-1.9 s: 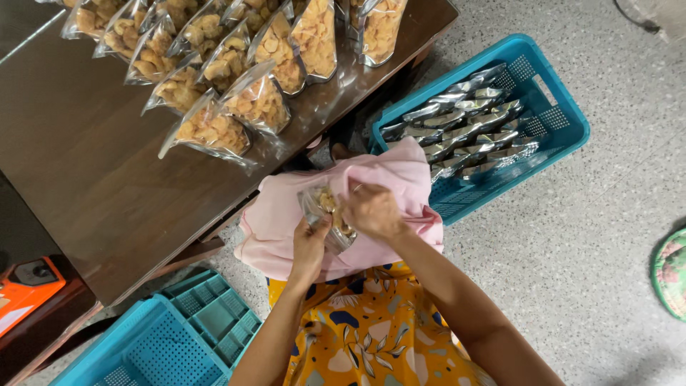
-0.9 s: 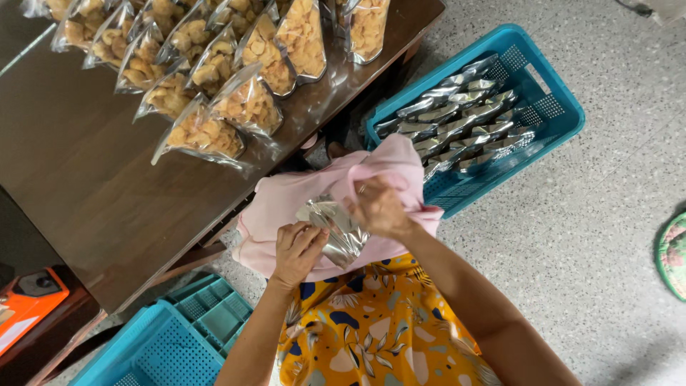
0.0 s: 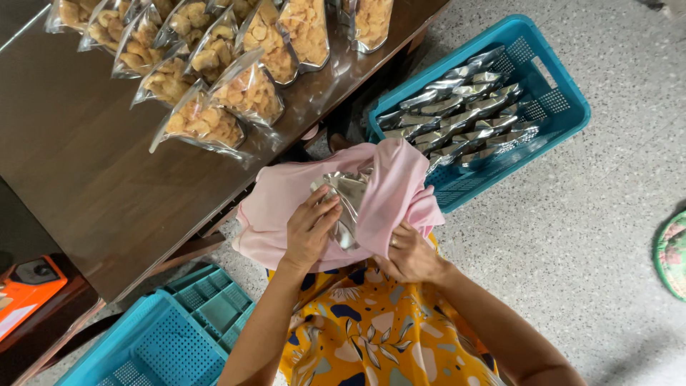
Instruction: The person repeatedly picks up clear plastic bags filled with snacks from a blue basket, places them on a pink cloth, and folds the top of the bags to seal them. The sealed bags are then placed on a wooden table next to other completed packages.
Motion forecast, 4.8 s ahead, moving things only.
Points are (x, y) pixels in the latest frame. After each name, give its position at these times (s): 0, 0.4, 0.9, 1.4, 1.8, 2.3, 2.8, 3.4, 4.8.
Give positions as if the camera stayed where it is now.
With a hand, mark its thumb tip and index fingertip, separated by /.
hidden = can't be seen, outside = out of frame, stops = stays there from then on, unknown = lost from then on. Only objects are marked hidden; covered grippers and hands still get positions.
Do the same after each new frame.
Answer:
pink cloth: (343, 209) (345, 206) (340, 210) (359, 204) (334, 203) (330, 208) (330, 210) (345, 210) (330, 209)
clear and silver snack bag: (348, 202) (348, 203) (357, 197) (354, 212) (363, 199) (353, 201) (353, 203) (358, 200) (359, 206)
left hand: (337, 210)/(340, 207) (326, 210)/(330, 208) (324, 212)/(327, 209) (368, 193)/(384, 180) (376, 159)/(375, 153) (363, 157)/(361, 153) (365, 161)/(366, 155) (367, 154)/(360, 149) (374, 158)/(379, 150)
right hand: (379, 254)/(375, 248) (397, 238)/(391, 233) (401, 149)/(394, 157) (479, 174)/(467, 165) (411, 199)/(414, 198) (383, 165)/(388, 167) (385, 167)/(389, 168) (488, 222)/(470, 215) (386, 167)/(394, 156)

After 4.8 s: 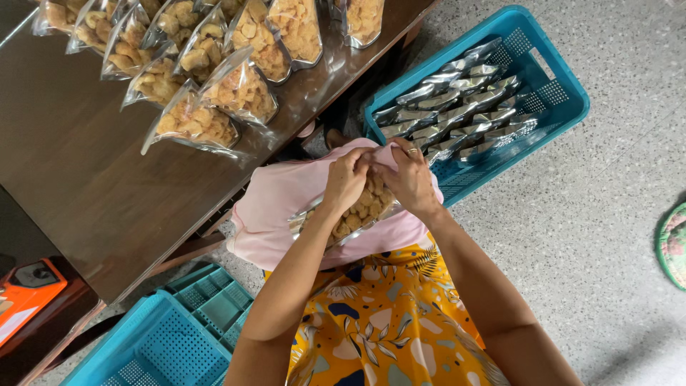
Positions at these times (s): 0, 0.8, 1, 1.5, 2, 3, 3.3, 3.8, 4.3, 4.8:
pink cloth: (327, 209) (325, 209) (326, 208) (331, 211) (336, 220) stops
clear and silver snack bag: (354, 207) (350, 206) (351, 206) (356, 212) (292, 96) (290, 76) stops
clear and silver snack bag: hidden hidden hidden hidden hidden (449, 169) (432, 175) (463, 168) (410, 176) (363, 197)
left hand: (367, 159)/(373, 149) (373, 154)/(373, 156) (374, 156)/(373, 156) (374, 170)/(371, 165) (256, 103)/(255, 92) (395, 156)/(390, 149) (391, 167)/(388, 162) (394, 160)/(391, 159) (352, 211)/(350, 190) (316, 215)/(319, 214)
right hand: (380, 167)/(388, 156) (403, 200)/(406, 201) (405, 204)/(412, 202) (431, 192)/(419, 178) (320, 74)/(311, 58) (467, 168)/(461, 160) (435, 178)/(431, 173) (470, 178)/(471, 176) (385, 221)/(385, 212) (431, 209)/(406, 208)

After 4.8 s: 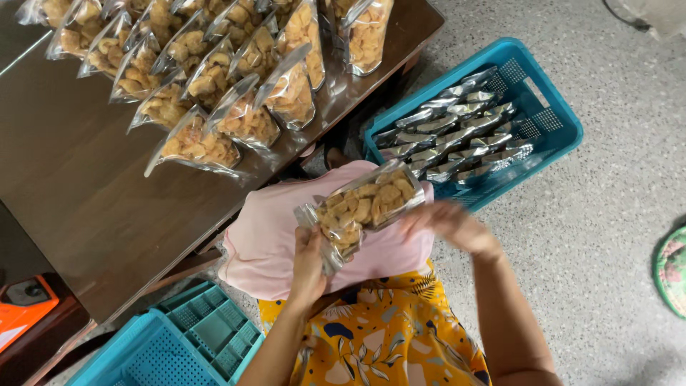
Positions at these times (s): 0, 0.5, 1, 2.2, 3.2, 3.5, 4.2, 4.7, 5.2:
pink cloth: (316, 236) (323, 247) (379, 222) (336, 220) (339, 215) (336, 220) (329, 223) (353, 231) (329, 230)
clear and silver snack bag: (362, 209) (355, 218) (344, 219) (321, 228) (319, 247) (338, 235) (331, 242) (348, 251) (352, 220)
left hand: (317, 226)/(320, 225) (305, 231)/(309, 223) (296, 230)/(302, 226) (316, 227)/(319, 224) (322, 264)/(330, 257) (316, 260)/(323, 252) (325, 257)/(326, 255) (367, 227)/(378, 219) (369, 175)/(370, 168)
right hand: (427, 222)/(403, 221) (436, 176)/(426, 197) (548, 203)/(508, 188) (343, 248)/(356, 218) (346, 245)/(346, 237) (370, 183)/(376, 190) (359, 200)/(362, 191) (468, 220)/(443, 196) (389, 196)/(401, 202)

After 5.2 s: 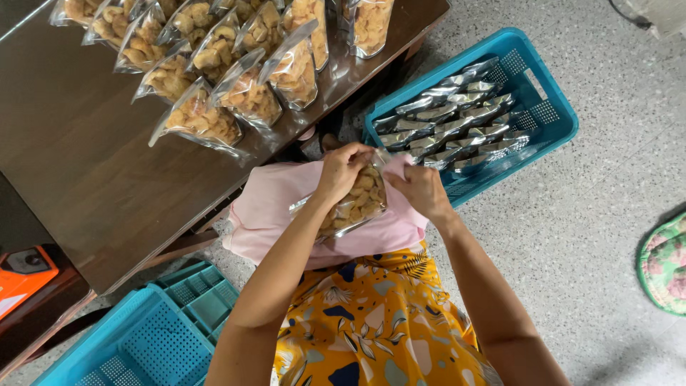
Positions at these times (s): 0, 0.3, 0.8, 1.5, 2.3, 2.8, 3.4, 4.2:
pink cloth: (327, 214) (323, 213) (327, 210) (345, 219) (330, 217) stops
left hand: (370, 155)/(371, 149) (363, 148)/(363, 144) (365, 151)/(366, 147) (376, 145)/(361, 143) (386, 155)/(365, 139) (384, 154)/(366, 142) (371, 150)/(372, 141) (377, 143)/(374, 146)
right hand: (388, 177)/(400, 184) (378, 160)/(386, 165) (377, 153)/(382, 152) (456, 189)/(457, 189) (395, 188)/(397, 166) (393, 179)/(401, 166) (381, 155)/(389, 147) (402, 195)/(403, 193)

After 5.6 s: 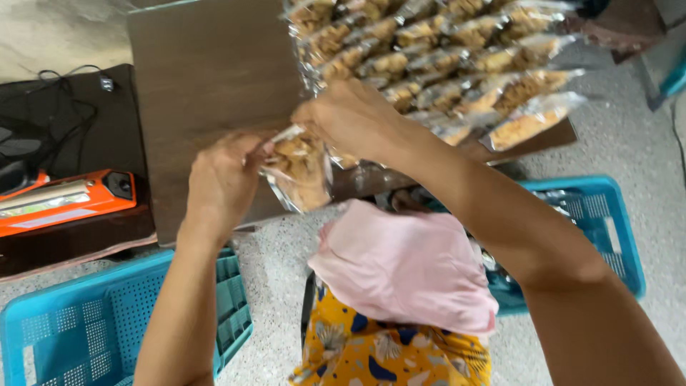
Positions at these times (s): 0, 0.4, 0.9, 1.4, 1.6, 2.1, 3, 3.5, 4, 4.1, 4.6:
pink cloth: (402, 266) (402, 266) (402, 266) (402, 266) (402, 266) (402, 266) (402, 266) (402, 266) (359, 261) (358, 264) (401, 268)
clear and silver snack bag: (298, 168) (225, 41) (235, 27) hidden hidden hidden (249, 2) stops
clear and silver snack bag: hidden hidden hidden hidden hidden (481, 249) (538, 246) (439, 242) (408, 246) (406, 247) (408, 240)
left hand: (271, 144)/(274, 134) (198, 13)/(198, 8) (206, 10)/outside (318, 39)/(319, 45) (455, 167)/(450, 171) (468, 229)/(473, 222) (474, 249)/(478, 224) (381, 245)/(379, 232) (365, 229)/(363, 221) (364, 229)/(361, 221) (362, 232)/(360, 226)
right hand: (315, 126)/(310, 125) (248, 11)/outside outside (582, 43)/(577, 44) (586, 175)/(578, 173) (469, 242)/(466, 233) (531, 271)/(528, 272) (425, 260)/(412, 254) (467, 252)/(467, 258) (469, 248)/(469, 254) (555, 303)/(545, 292)

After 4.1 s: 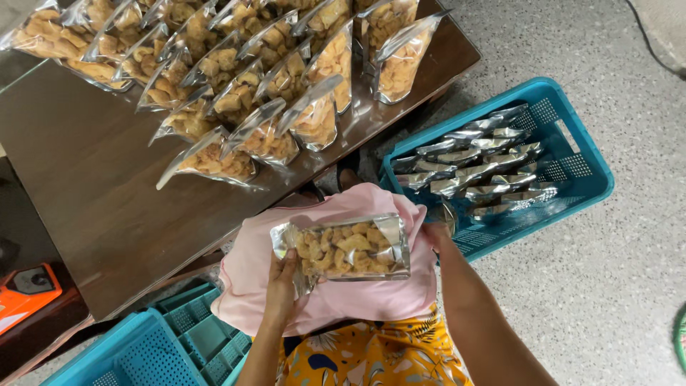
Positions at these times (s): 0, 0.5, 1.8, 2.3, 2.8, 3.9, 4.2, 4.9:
pink cloth: (332, 266) (369, 258) (342, 259) (345, 261) (346, 248) (331, 247) (337, 254) (327, 255)
clear and silver snack bag: (343, 250) (342, 243) (347, 229) (349, 233) (335, 255) (333, 274) (340, 263) (350, 251)
left hand: (290, 252)/(290, 242) (289, 256)/(290, 249) (312, 258)/(315, 252) (308, 254)/(309, 252) (320, 300)/(323, 300) (317, 285)/(315, 295) (318, 280)/(316, 287) (357, 203)/(356, 194)
right hand: (424, 212)/(428, 217) (510, 242)/(502, 232) (362, 285)/(362, 262) (424, 201)/(414, 199) (343, 304)/(350, 290) (345, 238)/(352, 228) (422, 203)/(407, 199) (396, 251)/(397, 244)

